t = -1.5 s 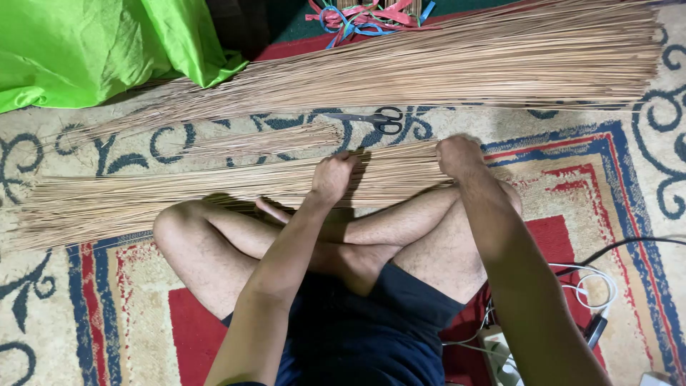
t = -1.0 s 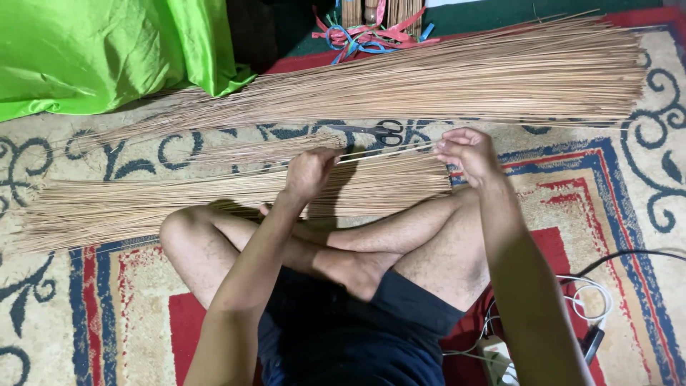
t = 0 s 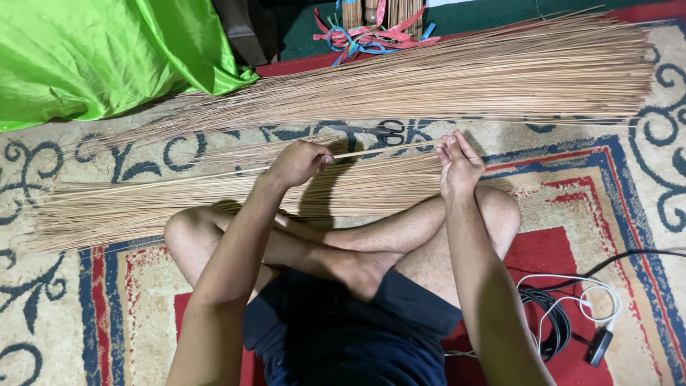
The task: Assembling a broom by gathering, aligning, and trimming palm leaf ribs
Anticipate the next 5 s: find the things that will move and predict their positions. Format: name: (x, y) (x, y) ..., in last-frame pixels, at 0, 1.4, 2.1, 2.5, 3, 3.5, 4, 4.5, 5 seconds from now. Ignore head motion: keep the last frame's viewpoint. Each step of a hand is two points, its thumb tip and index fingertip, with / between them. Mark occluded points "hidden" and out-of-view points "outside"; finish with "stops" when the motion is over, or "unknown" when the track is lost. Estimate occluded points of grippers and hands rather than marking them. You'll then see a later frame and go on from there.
few thin palm ribs: (281, 165) (306, 176) (376, 167) (431, 172) (474, 169) (458, 175) (449, 170) stops
left hand: (331, 158)/(329, 166) (339, 183)/(340, 183) (330, 180)/(333, 180) (338, 177)/(344, 179) (327, 182)/(330, 185) (332, 177)/(336, 175) (325, 164)/(321, 153) stops
right hand: (449, 138)/(457, 132) (375, 177)/(370, 176) (388, 174)/(385, 174) (377, 176)/(375, 176) (417, 173)/(415, 175) (346, 175)/(346, 178) (349, 165)/(349, 172) (400, 134)/(402, 132) (401, 137)/(400, 122)

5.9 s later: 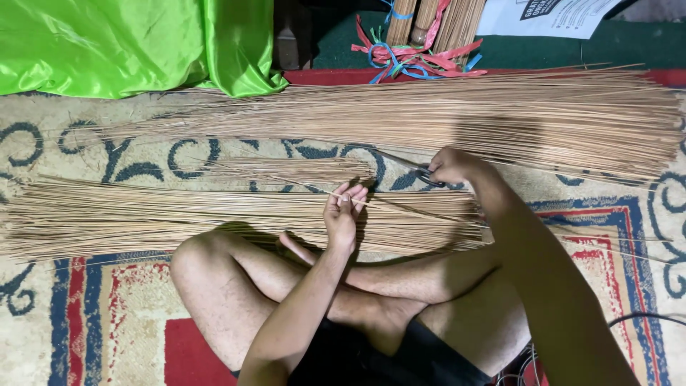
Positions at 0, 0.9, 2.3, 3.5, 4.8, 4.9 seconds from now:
black-handled scissors: (418, 168) (361, 177) (355, 177) (399, 169) (418, 181) (418, 181)
few thin palm ribs: (461, 221) (432, 221) (432, 227) (490, 233) (412, 224) (411, 224)
left hand: (344, 196)/(346, 184) (349, 192)/(349, 182) (352, 192)/(354, 183) (341, 197)/(342, 192) (309, 223)/(305, 217) (303, 225)/(300, 222)
right hand: (430, 181)/(433, 178) (374, 197)/(391, 177) (372, 191)/(379, 172) (408, 181)/(411, 176) (424, 230)/(420, 226) (426, 228)/(424, 225)

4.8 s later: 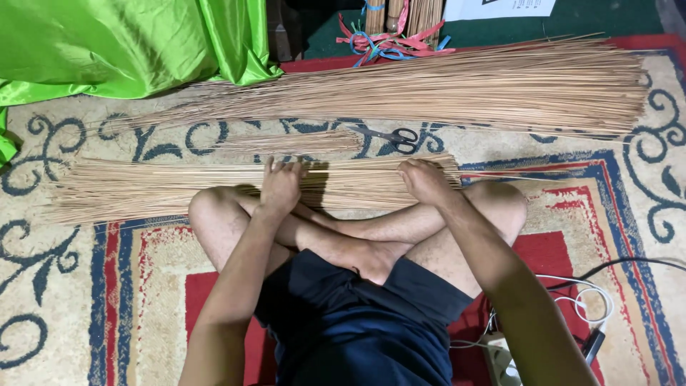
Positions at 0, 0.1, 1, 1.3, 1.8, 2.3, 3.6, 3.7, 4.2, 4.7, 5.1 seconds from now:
single thin palm rib: hidden hidden hidden hidden hidden hidden hidden hidden (435, 123) (440, 150) (448, 152)
left hand: (302, 176)/(299, 173) (297, 176)/(294, 174) (306, 181)/(309, 175) (296, 187)/(300, 179) (299, 186)/(301, 176) (301, 186)/(304, 176) (294, 146)/(288, 141) (298, 147)/(293, 142) (306, 151)/(305, 145) (328, 163)/(333, 161) (307, 161)/(308, 160)
right hand: (402, 175)/(399, 174) (404, 175)/(404, 174) (396, 179)/(395, 177) (399, 180)/(398, 178) (401, 181)/(402, 177) (403, 181)/(404, 174) (369, 128)/(369, 124) (370, 125)/(371, 125) (379, 135)/(379, 128) (372, 161)/(369, 158) (406, 160)/(406, 159)

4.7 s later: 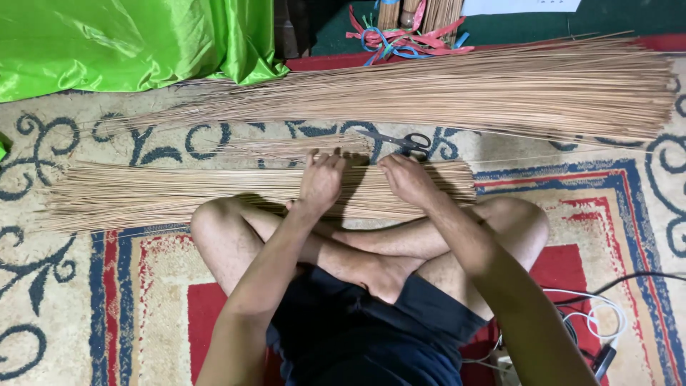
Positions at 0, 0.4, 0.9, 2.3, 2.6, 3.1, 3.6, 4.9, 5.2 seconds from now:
single thin palm rib: (456, 163) (464, 165) (404, 169) hidden hidden hidden hidden hidden hidden
left hand: (337, 173)/(342, 170) (314, 171)/(315, 169) (323, 175)/(324, 175) (327, 175)/(326, 174) (325, 176)/(328, 174) (316, 183)/(328, 170) (316, 180)/(324, 174) (306, 188)/(305, 187) (304, 185)/(308, 180)
right hand: (383, 171)/(380, 168) (419, 170)/(418, 168) (412, 175)/(410, 172) (462, 177)/(456, 174) (463, 178)/(459, 175) (461, 176)/(461, 181) (462, 177)/(464, 174) (461, 172)/(471, 168) (462, 175)/(474, 169)

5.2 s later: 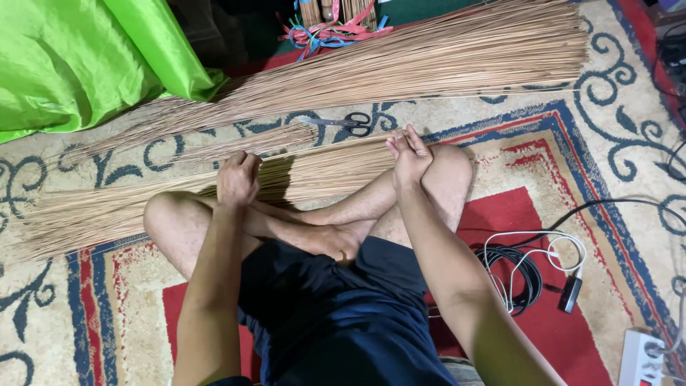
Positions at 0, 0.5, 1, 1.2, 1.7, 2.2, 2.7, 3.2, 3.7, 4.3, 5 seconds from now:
few thin palm ribs: (266, 159) (256, 157) (249, 182) (289, 180) (320, 176) (364, 179) (407, 168) (425, 171) (421, 181) (420, 175) (387, 178)
left hand: (254, 168)/(257, 163) (247, 161)/(252, 163) (298, 180)/(305, 177) (275, 191)/(283, 185) (289, 193)/(295, 184) (313, 190)/(319, 186) (295, 193)/(302, 188) (286, 192)/(290, 189) (309, 174)/(312, 162) (273, 154)/(272, 143) (277, 154)/(273, 143)
right hand: (398, 133)/(409, 126) (394, 126)/(422, 113) (340, 173)/(337, 172) (368, 171)/(366, 170) (347, 178)/(344, 176) (333, 188)/(333, 186) (354, 182)/(350, 179) (365, 180)/(366, 180) (319, 174)/(321, 178) (312, 159)/(317, 166) (360, 129)/(363, 120)

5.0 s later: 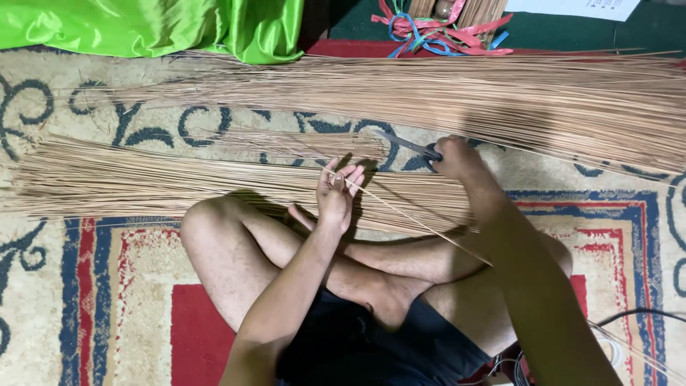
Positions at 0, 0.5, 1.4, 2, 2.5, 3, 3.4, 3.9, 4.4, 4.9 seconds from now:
black-handled scissors: (422, 151) (410, 146) (360, 140) (363, 142) (382, 126) (423, 143) stops
few thin palm ribs: (461, 248) (457, 241) (448, 235) (451, 237) (469, 248) (483, 257) (496, 262) (489, 214) (538, 212) (430, 187)
left hand: (339, 175)/(336, 159) (343, 166)/(345, 154) (347, 165)/(351, 150) (349, 165)/(353, 152) (346, 167)/(350, 154) (342, 167)/(343, 157) (324, 163)/(324, 152) (270, 142)/(271, 132) (379, 191)/(381, 182) (314, 189)/(316, 186)
right hand: (434, 166)/(439, 155) (420, 166)/(420, 153) (375, 153)/(389, 140) (374, 161)/(387, 137) (388, 145)/(398, 132) (439, 160)/(440, 149) (417, 199)/(417, 209) (428, 194)/(423, 206) (397, 195)/(389, 190) (449, 195)/(449, 195)

